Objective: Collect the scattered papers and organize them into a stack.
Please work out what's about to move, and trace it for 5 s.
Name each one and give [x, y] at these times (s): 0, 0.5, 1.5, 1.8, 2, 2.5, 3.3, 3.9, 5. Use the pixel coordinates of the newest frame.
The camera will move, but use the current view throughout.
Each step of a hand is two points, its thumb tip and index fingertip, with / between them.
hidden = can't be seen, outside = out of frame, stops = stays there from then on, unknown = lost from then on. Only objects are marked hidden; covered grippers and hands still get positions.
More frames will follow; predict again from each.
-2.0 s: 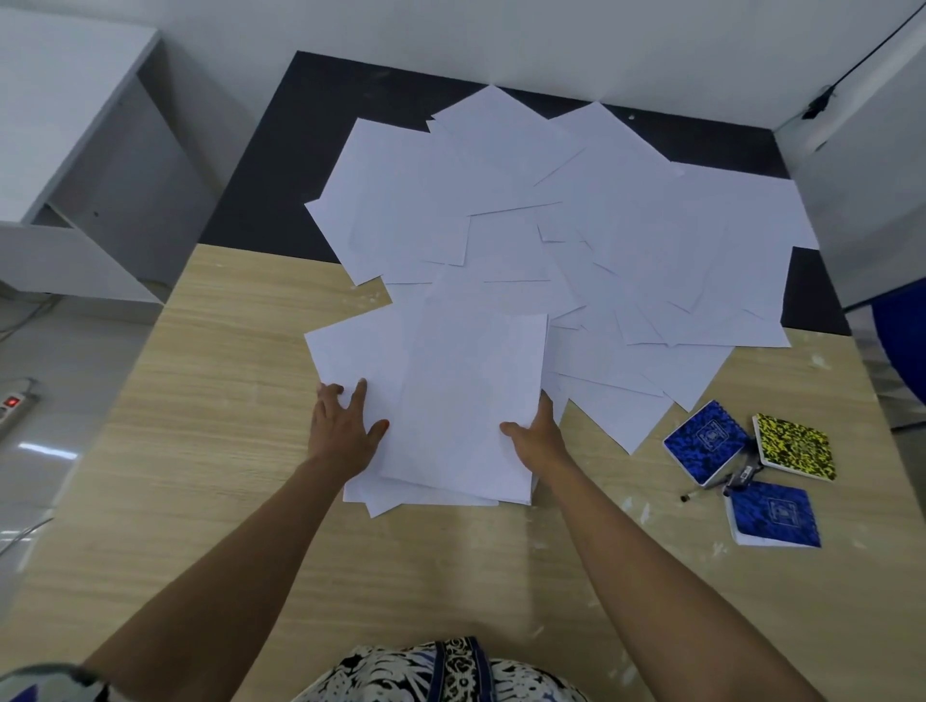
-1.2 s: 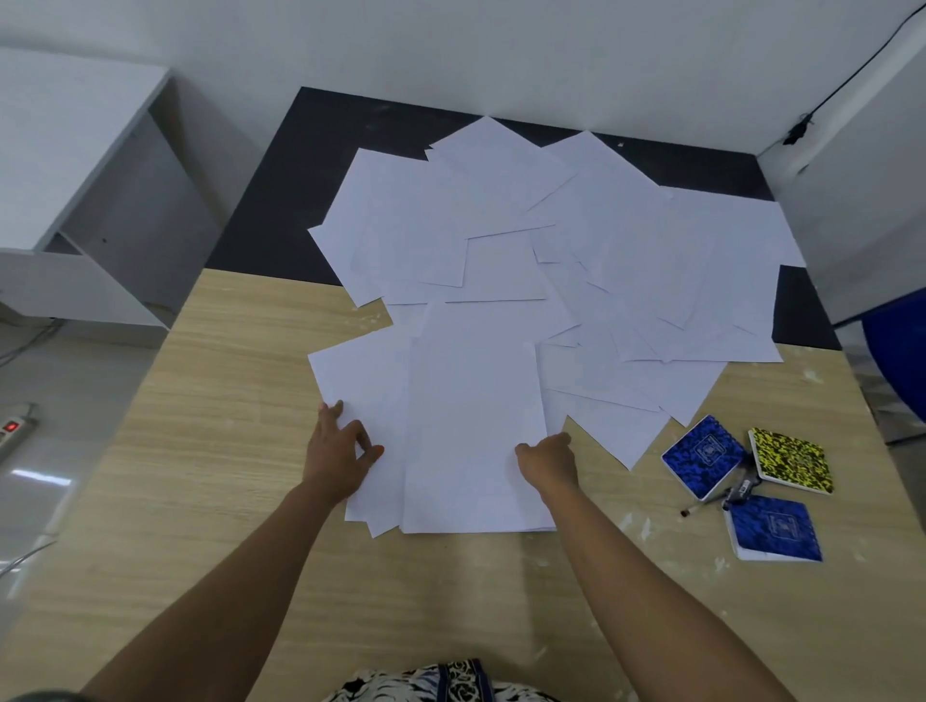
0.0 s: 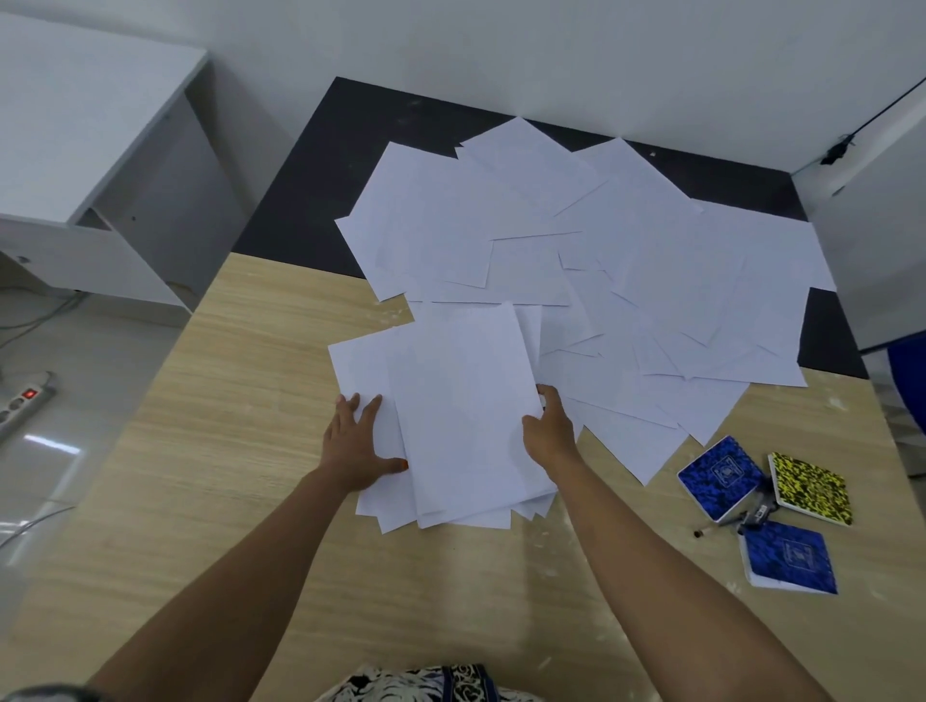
stack of white papers: [463, 412] [443, 414] [524, 401] [562, 454] [563, 458] [584, 436] [567, 457] [531, 486] [468, 441]
left hand: [407, 459]/[370, 393] [395, 444]/[370, 394] [460, 417]/[456, 390] [476, 424]/[486, 420] [472, 438]/[478, 431] [514, 431]/[509, 411] [512, 429]/[508, 403] [488, 477]/[483, 468] [420, 449]/[417, 429]
right hand: [536, 421]/[533, 390] [498, 431]/[507, 398] [583, 470]/[585, 445] [628, 469]/[612, 472] [641, 477]/[636, 481] [639, 478]/[641, 475] [623, 477]/[634, 461] [591, 492]/[589, 466] [548, 458]/[549, 449]

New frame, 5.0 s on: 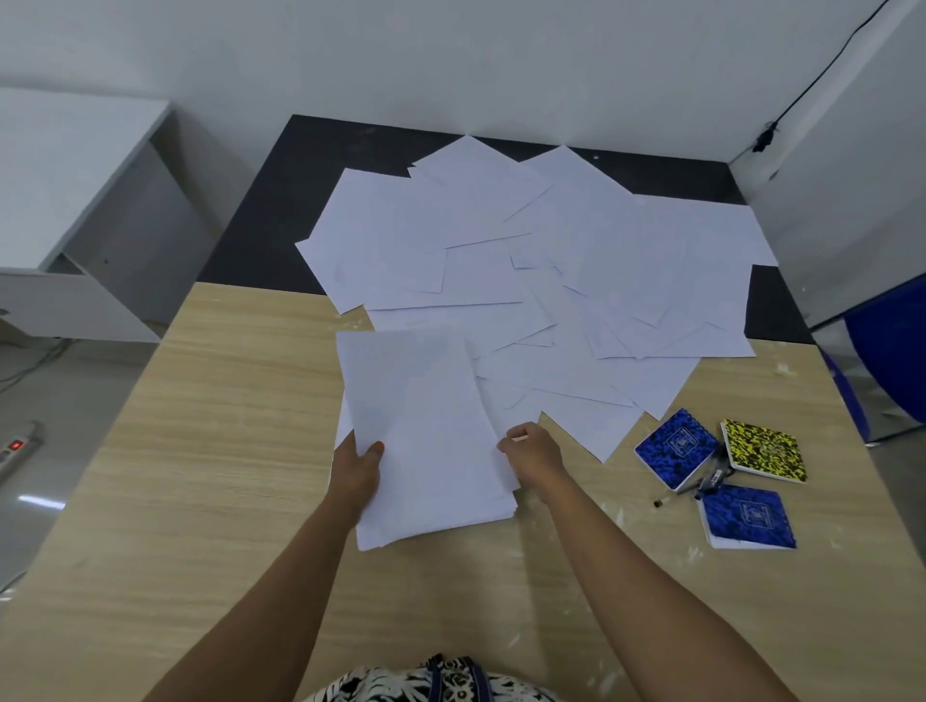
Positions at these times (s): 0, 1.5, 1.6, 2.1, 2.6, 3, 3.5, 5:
stack of white papers: [425, 434] [508, 339] [508, 340] [507, 340] [505, 352] [505, 345] [508, 339] [532, 343]
white paper sheet: hidden [625, 273] [615, 276] [609, 277] [544, 287] [514, 322] [509, 318] hidden
left hand: [378, 445]/[376, 427] [470, 346]/[467, 339] [471, 345]/[467, 338] [471, 345]/[467, 338] [459, 316]/[469, 329] [477, 343]/[466, 338] [476, 345]/[467, 338] [501, 343]/[487, 335]
right hand: [504, 443]/[506, 436] [577, 324]/[620, 301] [578, 323]/[617, 304] [586, 311]/[606, 305] [529, 342]/[538, 332] [560, 336]/[571, 322] [602, 330]/[609, 334] [618, 303]/[654, 286]

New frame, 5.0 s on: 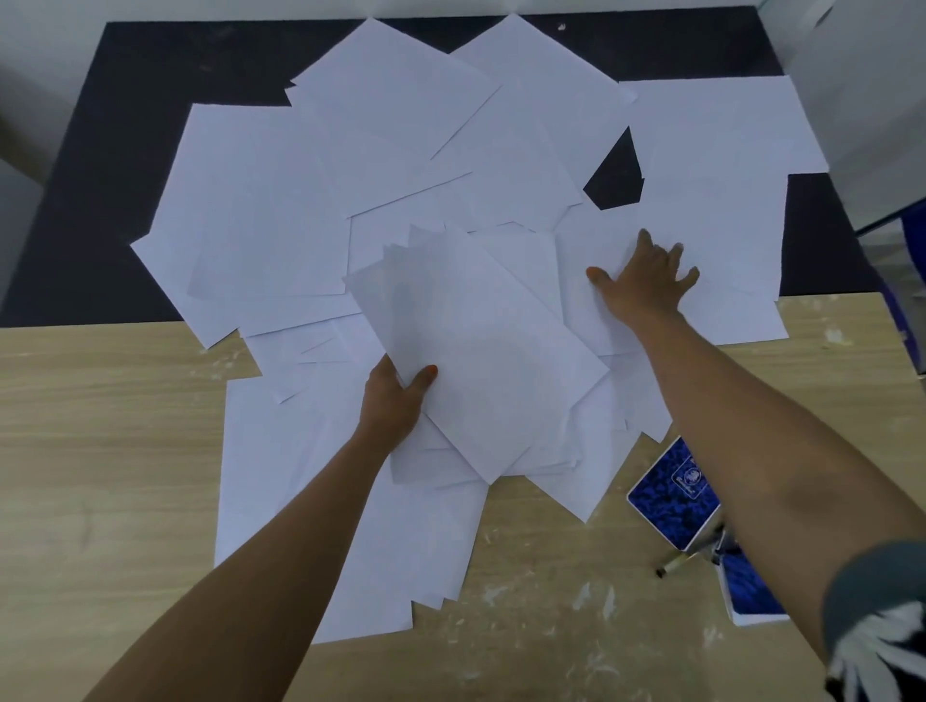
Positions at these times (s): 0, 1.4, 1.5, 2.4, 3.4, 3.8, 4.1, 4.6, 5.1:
stack of white papers: [477, 355] [447, 384] [440, 389] [401, 525] [318, 687] outside [318, 671] [354, 633] [367, 639]
left hand: [432, 365]/[414, 350] [396, 420]/[387, 397] [383, 428]/[370, 403] [305, 606]/[298, 544] outside/[175, 594] outside/[163, 607] [196, 664]/[211, 592] [245, 645]/[245, 587] [272, 664]/[253, 607]
right hand: [599, 270]/[650, 236] [487, 431]/[506, 408] [517, 442]/[570, 423] [512, 616]/[521, 574] outside/[462, 631] outside/[428, 675] [405, 679]/[430, 654] [459, 668]/[463, 656] [478, 693]/[488, 669]

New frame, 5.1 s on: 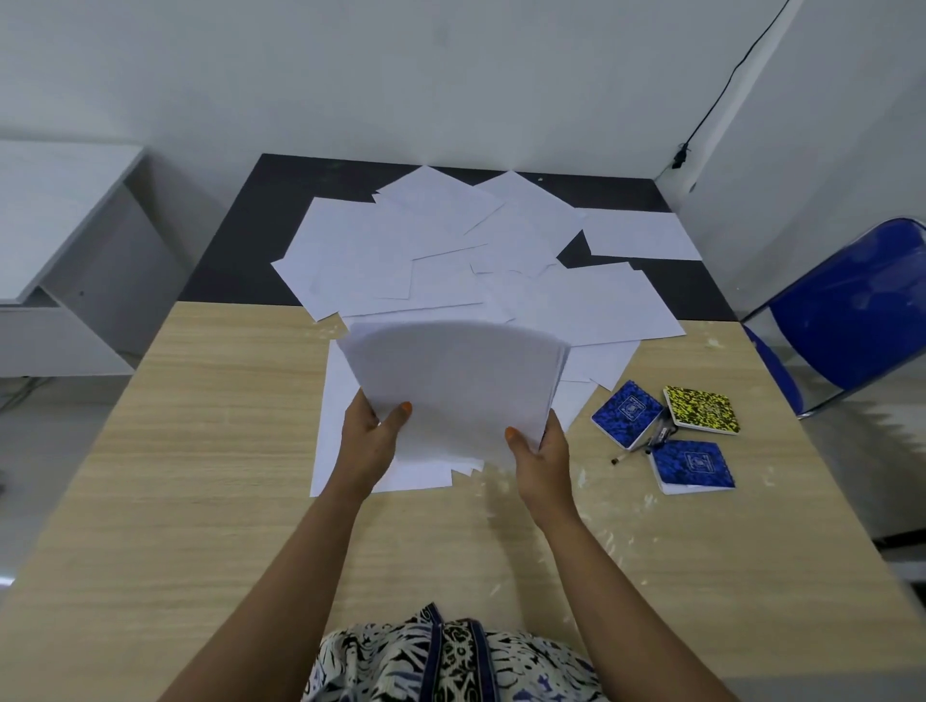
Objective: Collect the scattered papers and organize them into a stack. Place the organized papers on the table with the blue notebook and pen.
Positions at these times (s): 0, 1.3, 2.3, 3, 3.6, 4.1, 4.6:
stack of white papers: [456, 394] [506, 453] [538, 482] [523, 470] [535, 452] [631, 494] [666, 516]
blue spiral notebook: [628, 414] [628, 414] [625, 408] [620, 409] [608, 424] [560, 440] [564, 444]
left hand: [405, 406]/[396, 380] [456, 438]/[461, 418] [496, 477]/[495, 458] [481, 472]/[481, 450] [489, 452]/[493, 427] [540, 460]/[561, 430] [575, 471]/[569, 458]
right hand: [510, 433]/[517, 405] [553, 461]/[557, 449] [614, 420]/[636, 406] [607, 431]/[614, 418] [595, 423]/[575, 431] [670, 505]/[672, 481] [709, 530]/[712, 506]

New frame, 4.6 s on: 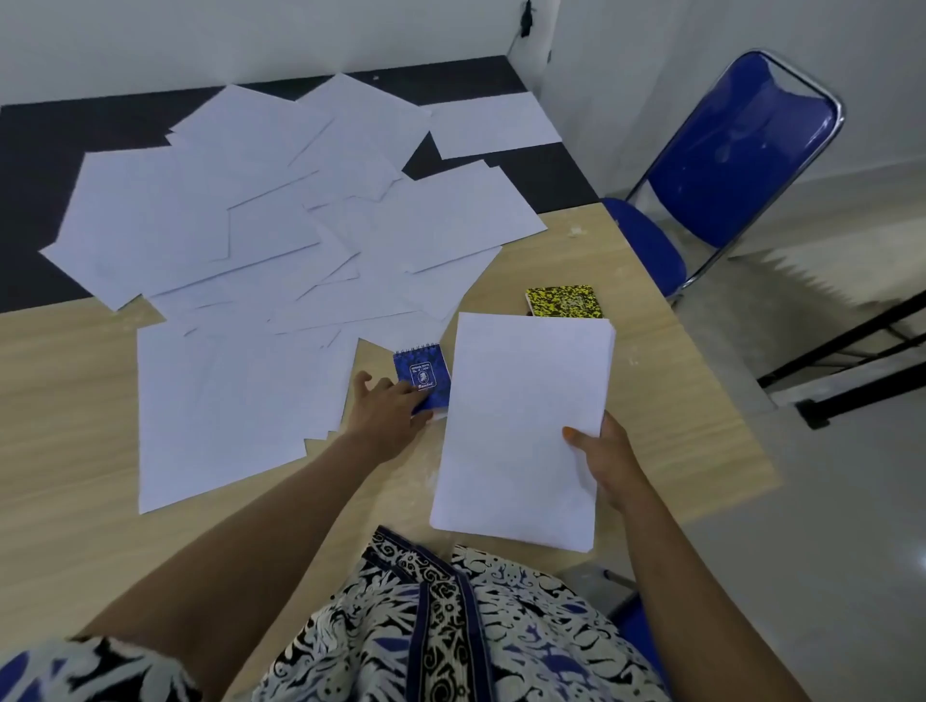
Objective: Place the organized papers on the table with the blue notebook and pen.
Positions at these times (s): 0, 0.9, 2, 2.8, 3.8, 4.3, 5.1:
stack of white papers: [524, 427] [433, 444] [415, 428] [415, 428] [412, 427] [351, 445] [121, 518]
blue spiral notebook: [422, 379] [356, 331] [379, 368] [380, 367] [377, 371] [318, 382] [75, 445]
clear pen with black cap: [493, 363] [493, 363] hidden [496, 359] [437, 318] [373, 321] [127, 371]
left hand: [428, 406]/[427, 393] [340, 314]/[346, 316] [395, 412]/[384, 397] [370, 363]/[326, 338] [370, 384]/[358, 349] [311, 392]/[300, 360] outside
right hand: [565, 429]/[569, 403] [465, 433]/[459, 401] [460, 369]/[467, 353] [508, 353]/[509, 359] [447, 366]/[450, 359] [350, 386]/[365, 357] [121, 443]/[147, 414]

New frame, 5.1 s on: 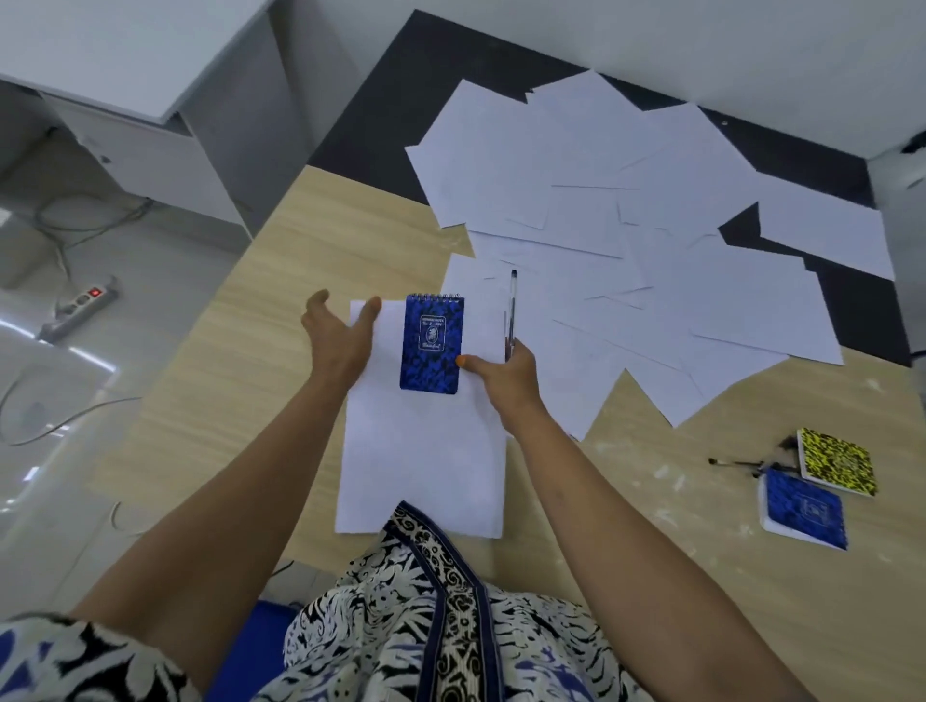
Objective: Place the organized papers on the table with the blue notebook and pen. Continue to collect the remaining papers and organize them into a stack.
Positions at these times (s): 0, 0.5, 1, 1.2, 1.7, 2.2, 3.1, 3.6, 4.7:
stack of white papers: [427, 417] [298, 402] [254, 399] [242, 397] stops
blue spiral notebook: [431, 343] [308, 335] [277, 329] [277, 329] [284, 328] stops
clear pen with black cap: [511, 314] [383, 325] [348, 291] [323, 295] [317, 340] [317, 344] [314, 356] stops
small bunch of white papers: [543, 347] [543, 347] [543, 347] [543, 347] [543, 347] [543, 347] [543, 347] [543, 347] [572, 393]
left hand: [374, 300]/[328, 294] [241, 334]/[236, 335] [212, 329]/[200, 327] [228, 335]/[192, 315] [301, 367]/[280, 349] [305, 365]/[296, 370] [439, 364]/[430, 341] [513, 407]/[489, 361] [522, 375]/[513, 360]
right hand: [458, 360]/[476, 345] [323, 356]/[347, 352] [341, 319]/[353, 332] [334, 321]/[335, 332] [335, 337]/[318, 308] [329, 355]/[329, 334] [488, 368]/[483, 361] [589, 431]/[600, 410] [606, 420]/[623, 398]

